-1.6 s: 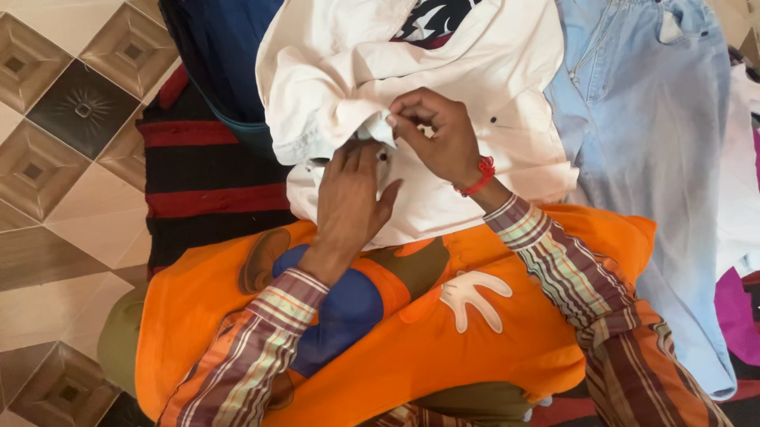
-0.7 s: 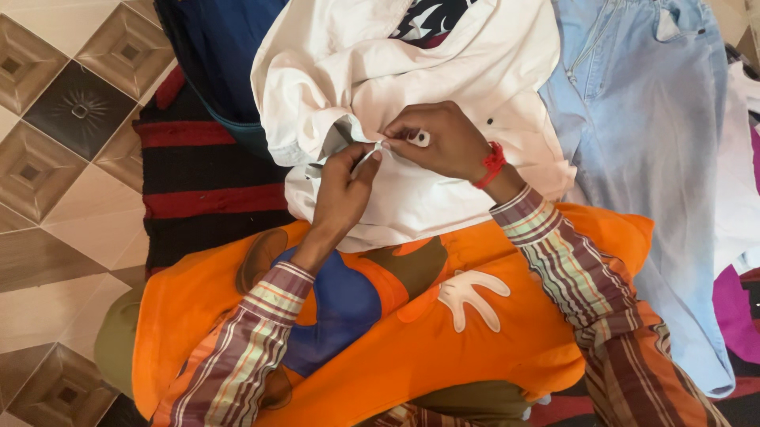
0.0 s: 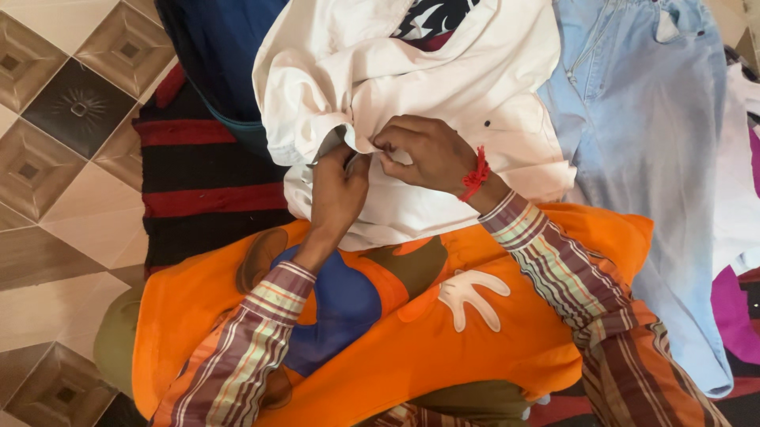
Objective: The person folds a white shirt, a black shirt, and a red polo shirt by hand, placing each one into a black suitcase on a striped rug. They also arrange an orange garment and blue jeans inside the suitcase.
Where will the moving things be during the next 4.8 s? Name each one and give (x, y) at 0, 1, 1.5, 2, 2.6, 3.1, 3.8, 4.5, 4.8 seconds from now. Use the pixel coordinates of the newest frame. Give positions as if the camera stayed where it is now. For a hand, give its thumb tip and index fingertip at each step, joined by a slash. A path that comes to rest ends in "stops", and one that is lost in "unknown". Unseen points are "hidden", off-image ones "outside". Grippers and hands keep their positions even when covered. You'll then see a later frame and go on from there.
white button-up shirt: (410, 109) (409, 111) (408, 110) (407, 112) (404, 117) (402, 119) stops
left hand: (362, 154)/(367, 149) (364, 150)/(366, 151) (377, 147)/(374, 145) (387, 174)/(393, 158) (397, 159)/(396, 177) (401, 160)/(403, 160) (390, 162)/(395, 164) (387, 158)/(391, 154) (398, 156)/(395, 162)
right hand: (382, 157)/(380, 145) (385, 151)/(381, 145) (382, 143)/(381, 136) (385, 132)/(379, 122) (404, 177)/(413, 155) (410, 151)/(410, 148) (401, 161)/(404, 152) (400, 153)/(399, 153) (399, 150)/(399, 147)

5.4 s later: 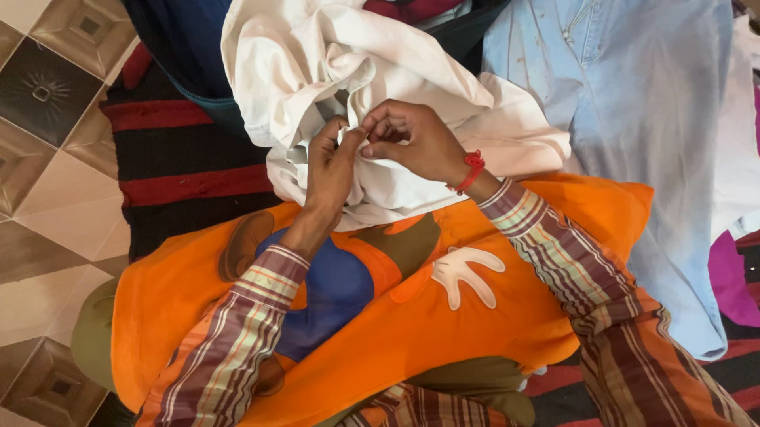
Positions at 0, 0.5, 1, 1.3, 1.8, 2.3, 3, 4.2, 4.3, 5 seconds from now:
white button-up shirt: (370, 104) (369, 105) (375, 101) (360, 94) (358, 98) (358, 104) (357, 108) stops
left hand: (360, 129)/(363, 143) (363, 123)/(372, 133) (396, 158)/(393, 159) (368, 141)/(370, 146) (379, 142)/(378, 152) (371, 134)/(379, 150) (379, 151)/(390, 136) (370, 134)/(382, 146) (369, 136)/(381, 144) (381, 154)/(379, 147)
right hand: (367, 152)/(367, 133) (382, 132)/(379, 130) (384, 117)/(381, 108) (372, 152)/(383, 130) (379, 133)/(384, 126) (385, 133)/(385, 123) (385, 124)/(388, 122) (375, 157)/(391, 137) (376, 160)/(392, 137) (389, 139)/(387, 134)

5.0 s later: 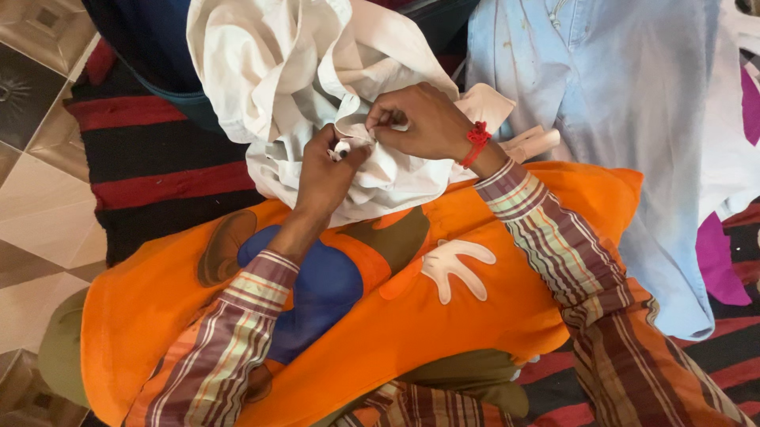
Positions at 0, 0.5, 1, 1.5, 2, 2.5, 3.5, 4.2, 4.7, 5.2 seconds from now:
left hand: (367, 148)/(365, 141) (361, 139)/(363, 139) (358, 134)/(357, 136) (362, 130)/(361, 135) (359, 131)/(362, 132) (363, 136)/(368, 134) (361, 145)/(361, 138) (370, 140)/(369, 140) (359, 142)/(365, 142) (356, 130)/(361, 144)
right hand: (376, 133)/(373, 128) (376, 147)/(378, 125) (383, 152)/(390, 119) (371, 131)/(376, 123) (371, 123)/(376, 115) (374, 131)/(382, 123) (372, 134)/(375, 134) (372, 140)/(372, 141) (363, 160)/(363, 135) (374, 146)/(369, 130)

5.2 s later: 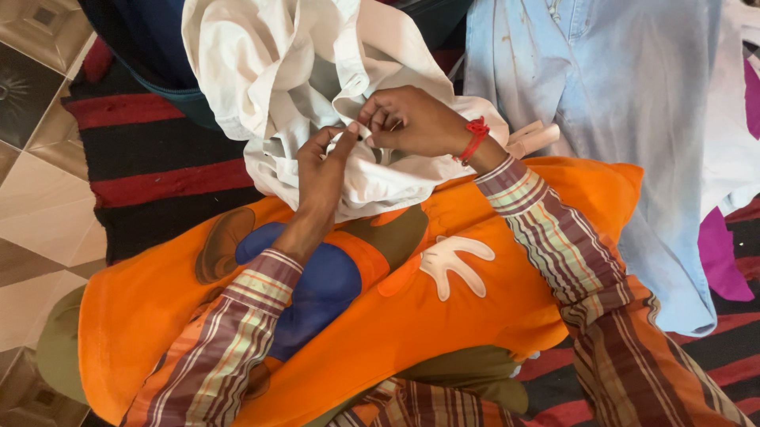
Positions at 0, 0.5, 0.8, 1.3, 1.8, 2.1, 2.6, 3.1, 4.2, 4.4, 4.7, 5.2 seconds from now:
white button-up shirt: (335, 101) (333, 102) (335, 104) (342, 96) (345, 86) (358, 86) (395, 116) (400, 95) (349, 160) (354, 167) (417, 136) (452, 168)
left hand: (353, 128)/(359, 142) (392, 150)/(386, 170) (361, 126)/(366, 142) (235, 78)/(202, 46) (189, 73)/(184, 65) (195, 74)/(199, 74) (337, 180)/(372, 153) (313, 172)/(301, 128) (298, 138)/(305, 121) (308, 145)/(316, 127) (327, 130)/(336, 109) (406, 161)/(421, 111)
right hand: (372, 144)/(366, 128) (405, 98)/(403, 90) (410, 114)/(410, 109) (411, 100)/(432, 62) (490, 60)/(491, 38) (508, 46)/(524, 8) outside outside (475, 135)/(467, 88) (486, 114)/(483, 105) (583, 106)/(578, 93) (622, 244)/(627, 235)

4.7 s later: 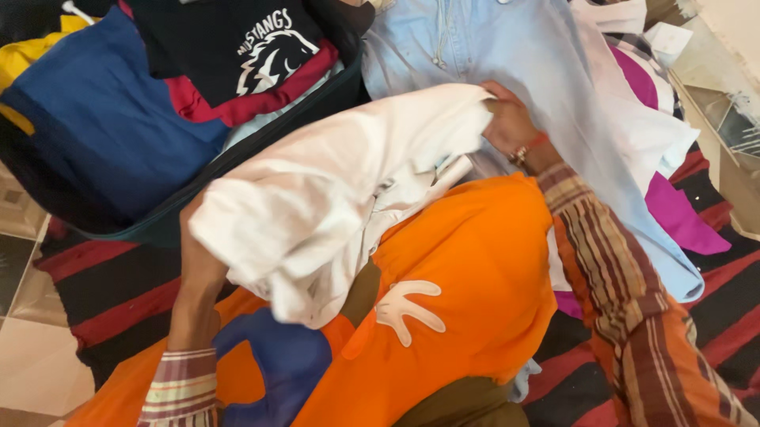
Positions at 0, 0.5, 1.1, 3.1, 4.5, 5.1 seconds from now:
white button-up shirt: (338, 190) (392, 199) (394, 174) (448, 115) (453, 115) (458, 122)
left hand: (246, 220)/(247, 200) (337, 214)/(333, 167) (369, 152)/(365, 137) (399, 144)/(388, 104) (384, 155)/(367, 128) (376, 150)/(361, 129)
right hand: (477, 109)/(468, 99) (574, 207)/(576, 197) (454, 154)/(460, 115) (506, 38)/(521, 18) (546, 118)/(552, 108) (577, 189)/(579, 191)

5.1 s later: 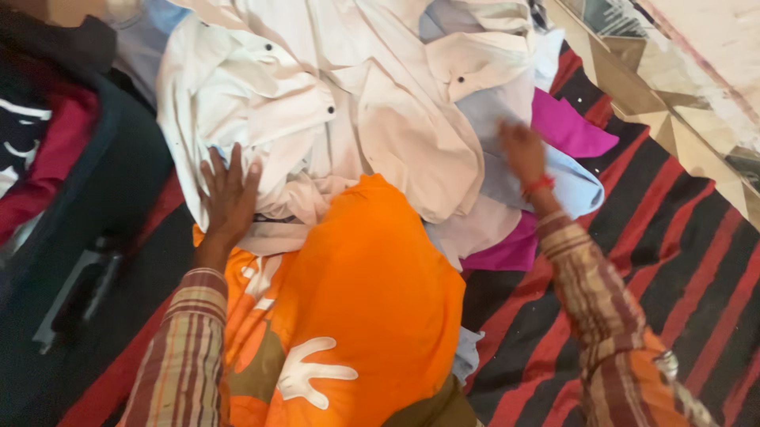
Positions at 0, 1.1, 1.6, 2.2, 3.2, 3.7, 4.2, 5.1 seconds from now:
white button-up shirt: (344, 101) (366, 105) (379, 109) (369, 113) (350, 119) (351, 123) (354, 121) (359, 127)
left hand: (258, 169)/(236, 145) (314, 217)/(331, 185) (334, 199)/(341, 181) (279, 232)/(272, 230) (190, 217)/(148, 188) (241, 214)/(229, 167) (245, 210)/(231, 165) (250, 203)/(229, 164)
right hand: (499, 129)/(503, 129) (545, 119)/(562, 112) (393, 223)/(389, 203) (483, 191)/(472, 190) (468, 242)/(466, 232) (506, 216)/(509, 213) (446, 177)/(437, 172) (456, 148)/(463, 135)

